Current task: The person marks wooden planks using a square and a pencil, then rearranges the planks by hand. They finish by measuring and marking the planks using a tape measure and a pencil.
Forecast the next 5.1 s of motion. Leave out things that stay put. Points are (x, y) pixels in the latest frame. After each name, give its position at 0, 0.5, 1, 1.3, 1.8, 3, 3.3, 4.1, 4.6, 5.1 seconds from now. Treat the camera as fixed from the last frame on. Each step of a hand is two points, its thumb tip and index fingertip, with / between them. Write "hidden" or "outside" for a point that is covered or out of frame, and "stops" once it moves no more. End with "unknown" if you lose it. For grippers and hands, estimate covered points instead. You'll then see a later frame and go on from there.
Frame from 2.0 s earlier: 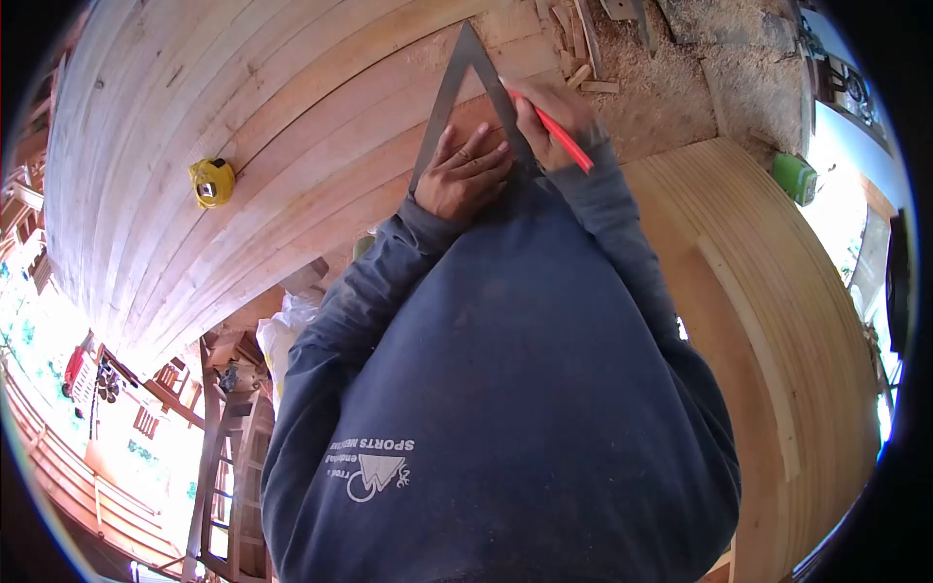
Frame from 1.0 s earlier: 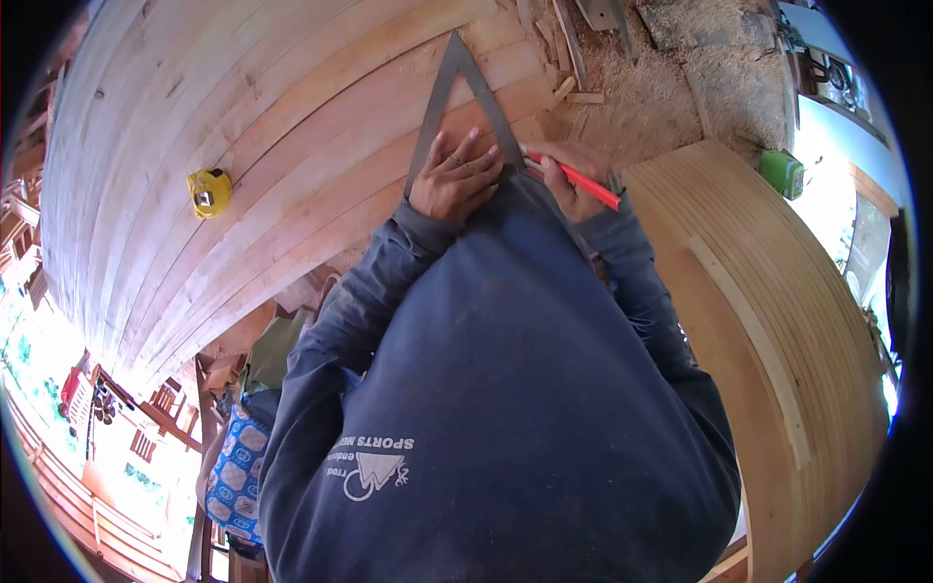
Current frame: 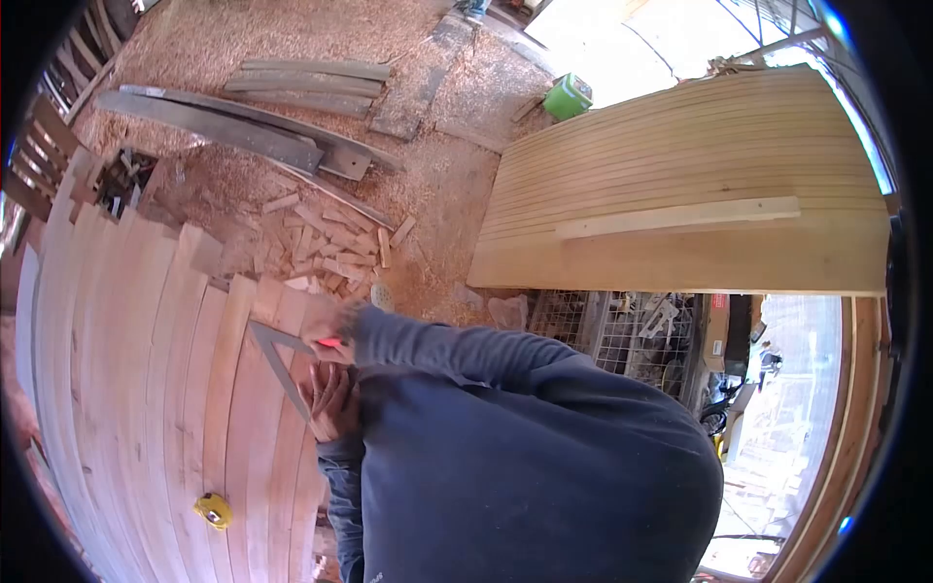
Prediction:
metal triangular square: (296, 367) (302, 374) (297, 392) (298, 396) (298, 396) (296, 394) stops
red carpenter pencil: (329, 343) (387, 341) (409, 340) (405, 347) (400, 352) (332, 370) (353, 371) (271, 347) (269, 345) (278, 341)
left hand: (356, 390)/(344, 372) (353, 391)/(341, 372) (347, 412)/(334, 399) stops
right hand: (321, 348)/(327, 345) (360, 359)/(360, 355) (385, 340)/(374, 341) (380, 348)/(370, 350) (373, 352)/(361, 352) (308, 374)/(300, 366) (324, 378)/(314, 371) (247, 356)/(242, 345) (249, 356)/(243, 346) (260, 359)/(257, 347)

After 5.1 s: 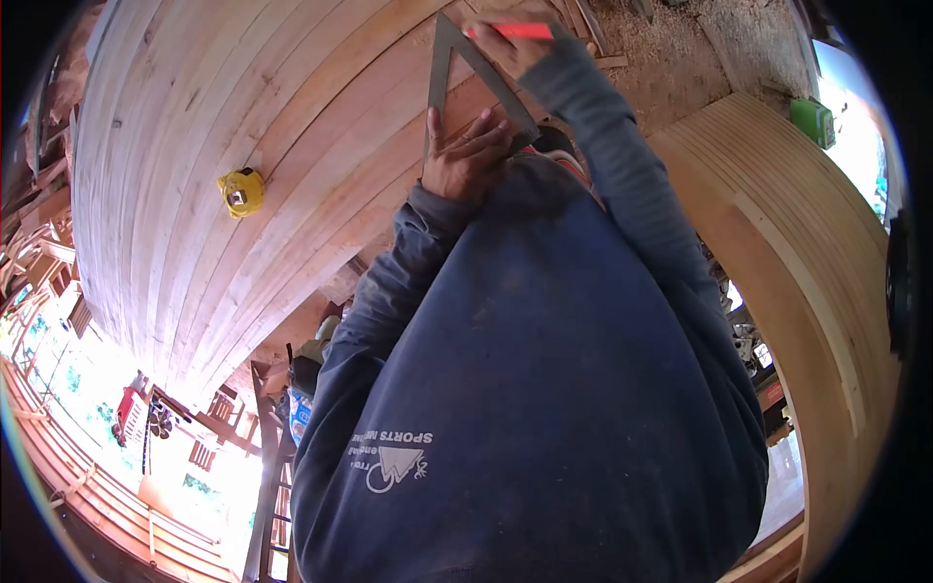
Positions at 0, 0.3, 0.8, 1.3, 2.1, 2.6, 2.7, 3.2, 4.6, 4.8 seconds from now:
metal triangular square: (468, 96) (468, 95) (466, 99) (465, 111) (395, 159) stops
red carpenter pencil: (510, 31) (525, 58) (567, 114) (598, 114) (518, 152) (510, 155) (506, 154) (484, 148) (445, 125) (408, 103)
left hand: (505, 165)/(510, 141) (506, 164)/(509, 141) (502, 162)/(507, 139) (503, 171)/(502, 148) (432, 214)/(432, 197) stops
right hand: (473, 32)/(472, 22) (491, 49)/(486, 39) (528, 94)/(519, 84) (566, 96)/(544, 83) (487, 135)/(469, 123) (477, 138)/(459, 127) (474, 137)/(456, 126) (451, 136)/(437, 124) (412, 118)/(404, 103) (375, 98)/(372, 82)

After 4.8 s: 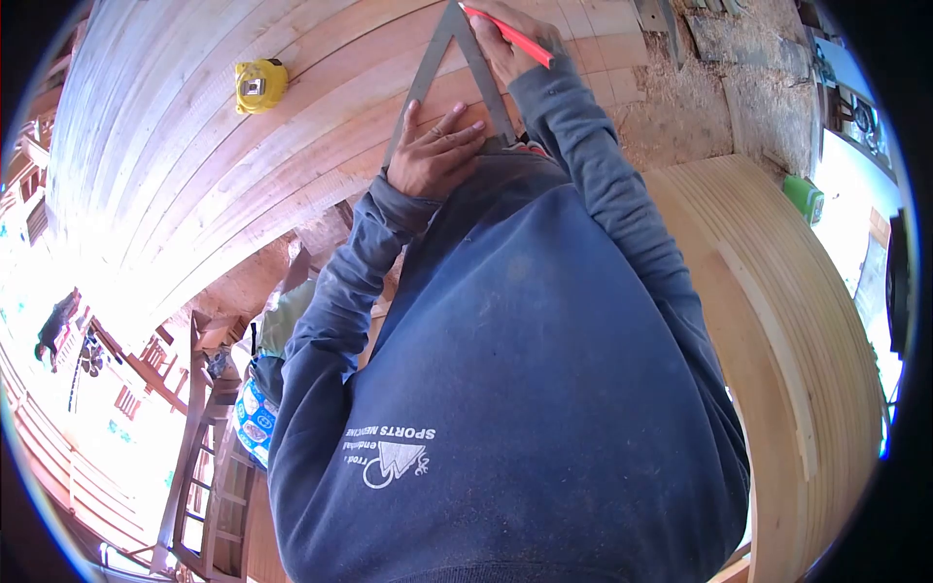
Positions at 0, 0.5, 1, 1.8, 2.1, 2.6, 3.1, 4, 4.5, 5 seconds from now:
red carpenter pencil: (507, 35) (507, 34) (523, 59) (546, 110) (566, 137) (578, 114) (568, 118) (563, 116) stops
right hand: (479, 16)/(476, 3) (476, 21)/(475, 12) (484, 42)/(483, 34) (514, 100)/(511, 97) (532, 116)/(523, 111) (547, 87)/(536, 75) (537, 91)/(527, 81) (531, 90)/(524, 81) stops

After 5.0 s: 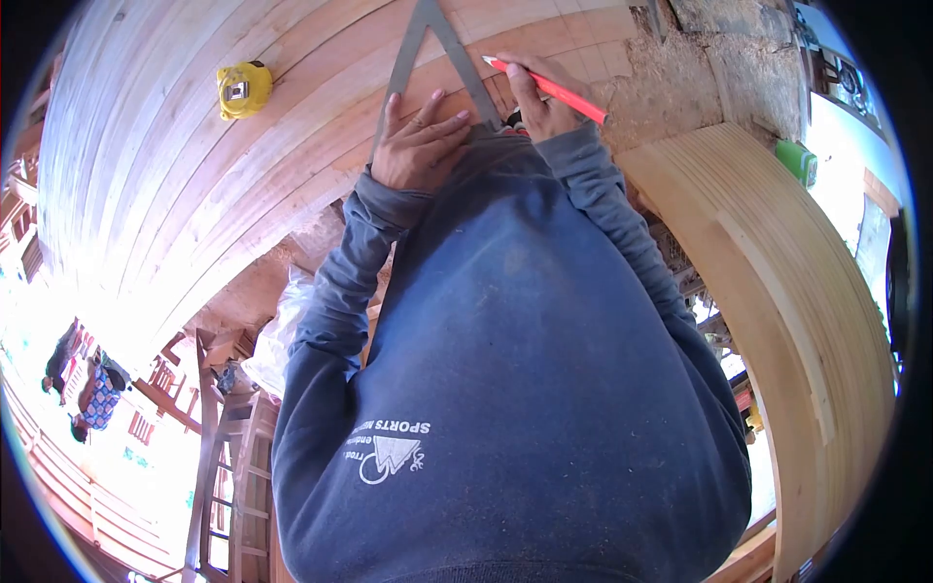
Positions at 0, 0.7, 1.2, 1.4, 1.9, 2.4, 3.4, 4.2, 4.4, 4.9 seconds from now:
red carpenter pencil: (547, 89) (546, 94) (532, 98) (535, 105) (540, 123) (494, 41) (483, 18) (446, 3) (439, 3) (499, 42)
right hand: (513, 66)/(505, 57) (512, 70)/(504, 62) (497, 72)/(492, 64) (500, 85)/(493, 73) (503, 94)/(495, 81) (464, 31)/(457, 17) (451, 12)/(449, 14) (433, 7)/(446, 12) (431, 5)/(438, 5) (465, 31)/(464, 22)

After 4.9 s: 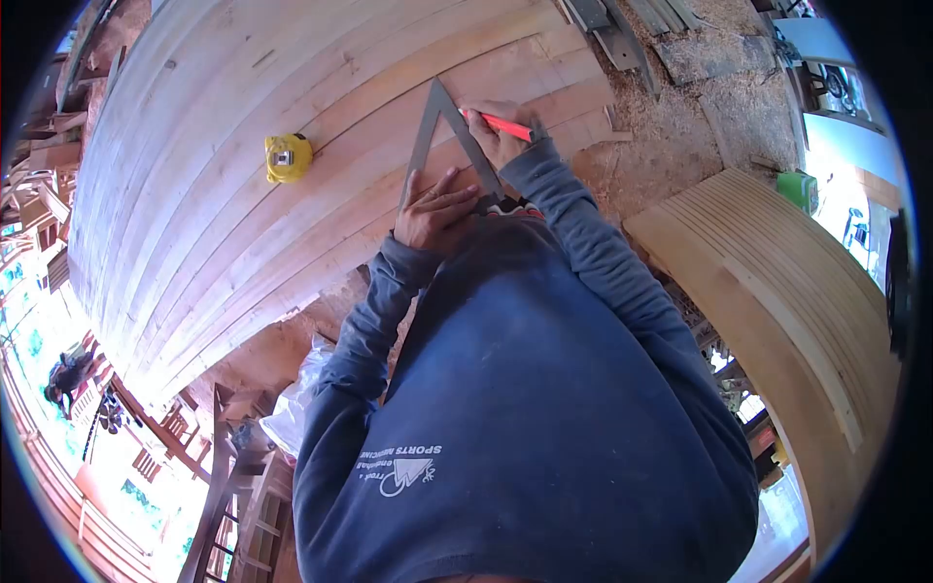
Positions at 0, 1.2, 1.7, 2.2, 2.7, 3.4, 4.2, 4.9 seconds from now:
metal triangular square: (446, 157) (537, 272) (458, 336) (422, 364) (377, 411) (367, 410) (275, 428) (231, 425)
red carpenter pencil: (499, 124) (639, 262) (596, 273) (564, 274) (446, 329) (227, 325) (180, 366) (178, 368)
left hand: (471, 221)/(475, 198) (534, 317)/(542, 302) (450, 351)/(442, 348) (434, 389)/(428, 391) (378, 413)/(381, 412) (370, 408)/(372, 406) (275, 429)/(272, 423) (230, 424)/(231, 421)
right hand: (471, 116)/(470, 108) (633, 247)/(620, 256) (587, 298)/(589, 289) (556, 292)/(562, 289) (437, 333)/(451, 328) (209, 319)/(197, 304) (170, 361)/(162, 352) (167, 359)/(162, 351)

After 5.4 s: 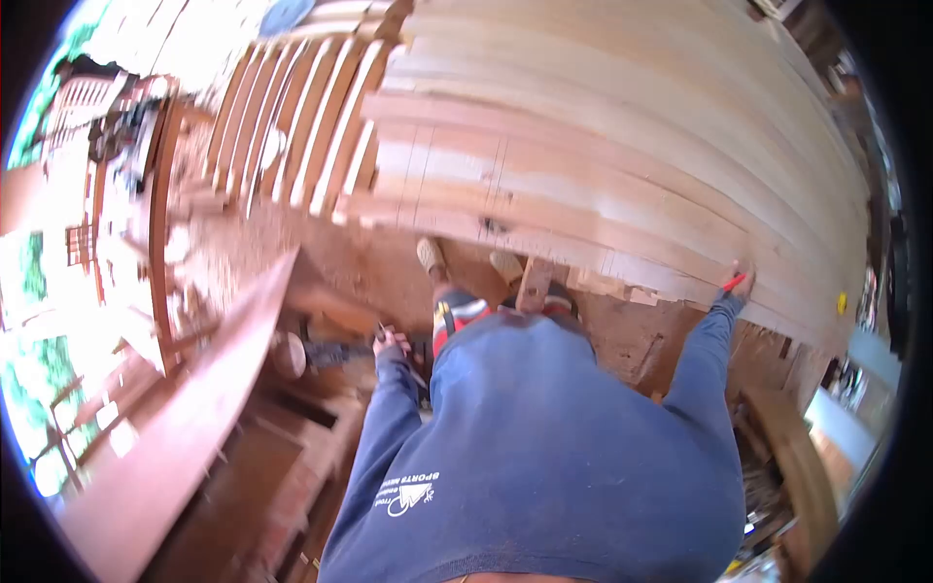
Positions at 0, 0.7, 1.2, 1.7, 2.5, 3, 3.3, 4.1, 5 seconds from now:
metal triangular square: (391, 341) (340, 242) (357, 252) (373, 262) (329, 290) (397, 289) (605, 282) (607, 406) (609, 395)
red carpenter pencil: (733, 283) (619, 244) (621, 246) (620, 249) (629, 269) (446, 309) (637, 349) (581, 460) (590, 447)
set of three long wooden planks: (685, 262) (685, 262) (685, 262) (685, 262) (685, 262) (685, 262) (685, 262) (632, 248) (628, 263)
left hand: (385, 325)/(391, 326) (345, 245)/(347, 252) (364, 282)/(364, 273) (382, 272)/(385, 266) (321, 269)/(317, 275) (379, 253)/(388, 258) (349, 138)/(361, 141) (385, 145)/(397, 152) (371, 182)/(381, 186)
right hand: (736, 260)/(750, 259) (624, 225)/(651, 227) (639, 237)/(640, 240) (635, 237)/(661, 238) (638, 239)/(651, 232) (440, 305)/(435, 290) (611, 328)/(605, 322) (584, 439)/(590, 427) (590, 427)/(592, 415)

